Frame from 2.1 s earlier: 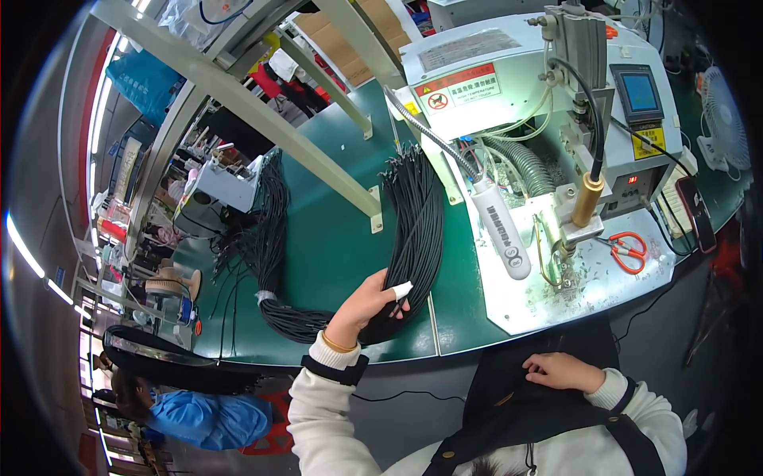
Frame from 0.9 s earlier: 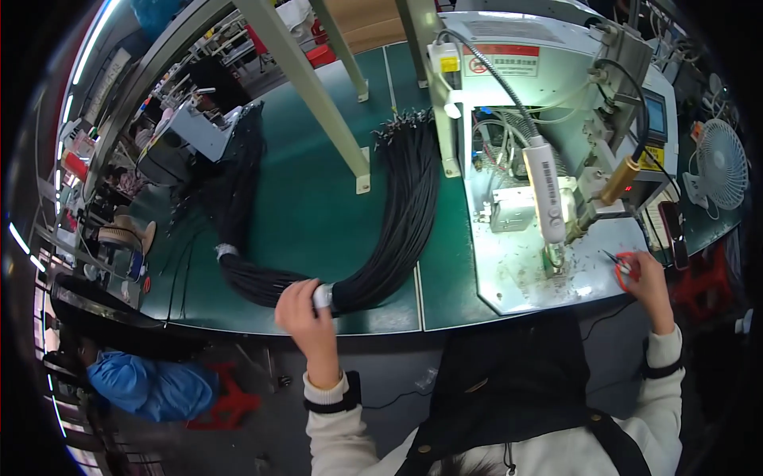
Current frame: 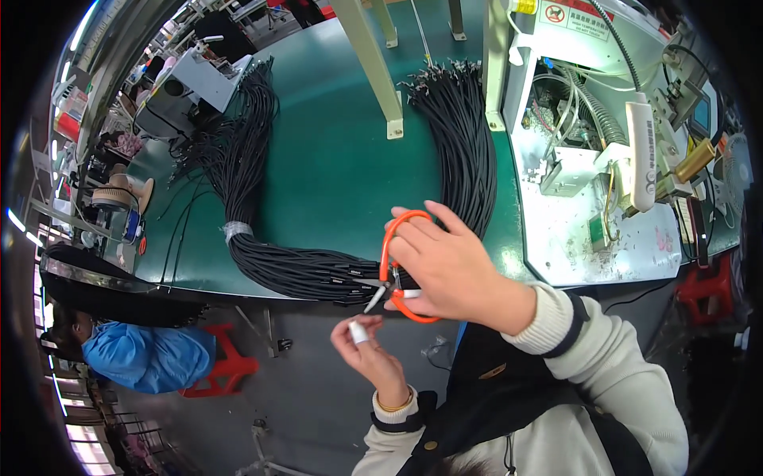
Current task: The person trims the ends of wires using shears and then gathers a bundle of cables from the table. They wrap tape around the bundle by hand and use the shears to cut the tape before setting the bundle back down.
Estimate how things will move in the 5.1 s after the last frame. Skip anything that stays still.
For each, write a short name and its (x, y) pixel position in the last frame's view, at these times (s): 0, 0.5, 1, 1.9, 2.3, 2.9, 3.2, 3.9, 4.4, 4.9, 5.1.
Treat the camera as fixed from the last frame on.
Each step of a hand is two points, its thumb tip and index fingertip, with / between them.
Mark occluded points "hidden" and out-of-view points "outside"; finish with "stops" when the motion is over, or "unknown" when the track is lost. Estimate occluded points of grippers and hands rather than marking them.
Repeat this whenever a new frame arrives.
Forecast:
orange-handled shears: (399, 276) (415, 294) (450, 317) (437, 318) (433, 317) (431, 318) (433, 317) (423, 321) (483, 355) (479, 277) (458, 231)
large bundle of black cables: (376, 280) (376, 280) (376, 280) (376, 280) (376, 280) (376, 280) (376, 280) (376, 280) (376, 280) (401, 285) (404, 256)
clear plastic tape band: (387, 296) (387, 296) (387, 296) (387, 296) (387, 296) (387, 296) (387, 296) (389, 327) (394, 348) hidden hidden
left hand: (351, 329)/(358, 321) (363, 315)/(382, 305) (382, 318)/(381, 301) (384, 317)/(382, 300) (384, 317)/(385, 303) (385, 316)/(384, 301) (384, 315)/(384, 303) (401, 319)/(388, 305) (372, 351)/(360, 341) (426, 290)/(402, 261) (441, 247)/(417, 228)
right hand: (400, 287)/(408, 252) (412, 310)/(421, 274) (449, 330)/(477, 307) (442, 326)/(467, 308) (439, 330)/(466, 309) (438, 331)/(464, 311) (439, 328)/(466, 311) (428, 335)/(455, 313) (475, 369)/(493, 345) (465, 262)/(477, 245) (456, 216)/(471, 200)

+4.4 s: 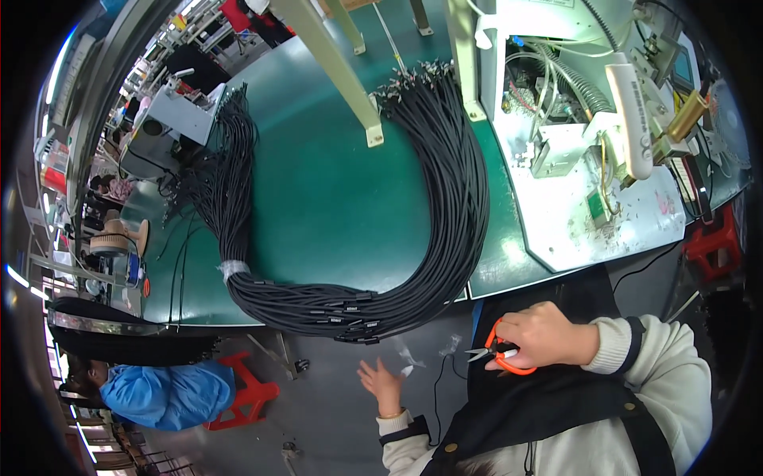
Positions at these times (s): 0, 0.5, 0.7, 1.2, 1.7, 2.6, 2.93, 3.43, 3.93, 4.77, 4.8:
orange-handled shears: (498, 351) (485, 272) (458, 227) (514, 316) (410, 238) (371, 293) (330, 375) (452, 359) (577, 364) (567, 369) (572, 368)
large bundle of black cables: (379, 313) (406, 292) (406, 261) (385, 264) stops
small bunch of black cables: hidden hidden hidden (383, 174) (289, 169) (208, 378) (282, 366) (258, 335) (521, 324) (469, 366) (462, 367)
left hand: (387, 360)/(374, 352) (431, 293)/(402, 267) (440, 247)/(413, 232) (389, 179)/(397, 182) (277, 225)/(298, 242) (142, 357)/(140, 354) (241, 339)/(239, 325) (188, 305)/(181, 281) (616, 355)/(601, 328) (492, 346)/(505, 324) (483, 349)/(495, 321)
right hand: (491, 367)/(507, 340) (466, 259)/(476, 240) (450, 214)/(464, 195) (506, 335)/(504, 312) (409, 251)/(417, 229) (350, 305)/(347, 276) (328, 395)/(332, 365) (438, 376)/(444, 355) (558, 373)/(577, 356) (557, 380)/(563, 368) (560, 379)/(566, 366)

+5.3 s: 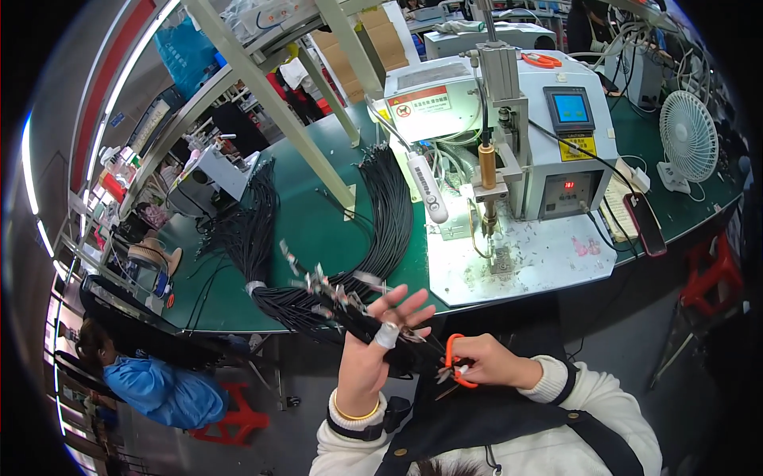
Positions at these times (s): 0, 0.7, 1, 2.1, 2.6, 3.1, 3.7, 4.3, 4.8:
orange-handled shears: (453, 365) (455, 356) (473, 343) (515, 343) (509, 308) (508, 335) (507, 327) (507, 323) (500, 325)
small bunch of black cables: (372, 330) (417, 334) (404, 331) (457, 338) (463, 323) (451, 317) (456, 324) (460, 330) (444, 320)
left hand: (392, 321)/(400, 292) (436, 332)/(439, 326) (433, 323)/(440, 318) (477, 339)/(479, 326) (479, 330)/(483, 321) (470, 329)/(471, 318) (476, 335)/(472, 323) (478, 333)/(475, 320) (466, 327)/(461, 316)
right hand: (450, 375)/(451, 365) (457, 360)/(455, 349) (465, 351)/(467, 342) (484, 356)/(474, 309) (488, 317)/(479, 305) (496, 322)/(490, 311) (495, 334)/(495, 318) (493, 321)/(495, 313) (489, 332)/(506, 327)

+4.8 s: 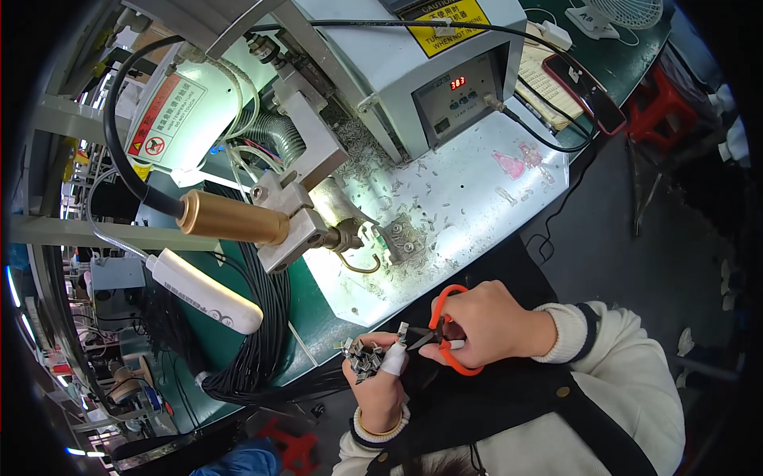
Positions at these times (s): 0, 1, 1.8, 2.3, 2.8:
orange-handled shears: (441, 333) (442, 270) (391, 228) (391, 231) (424, 292)
small bunch of black cables: (370, 357) (357, 281) (356, 275) (357, 274) (348, 328)
left hand: (400, 348)/(387, 340) (364, 270)/(367, 268) (361, 263)/(363, 259) (361, 265)/(364, 260) (373, 320)/(373, 305)
right hand: (429, 352)/(450, 331) (424, 279)/(438, 277) (385, 241)/(384, 229) (384, 242)/(387, 230) (409, 286)/(415, 274)

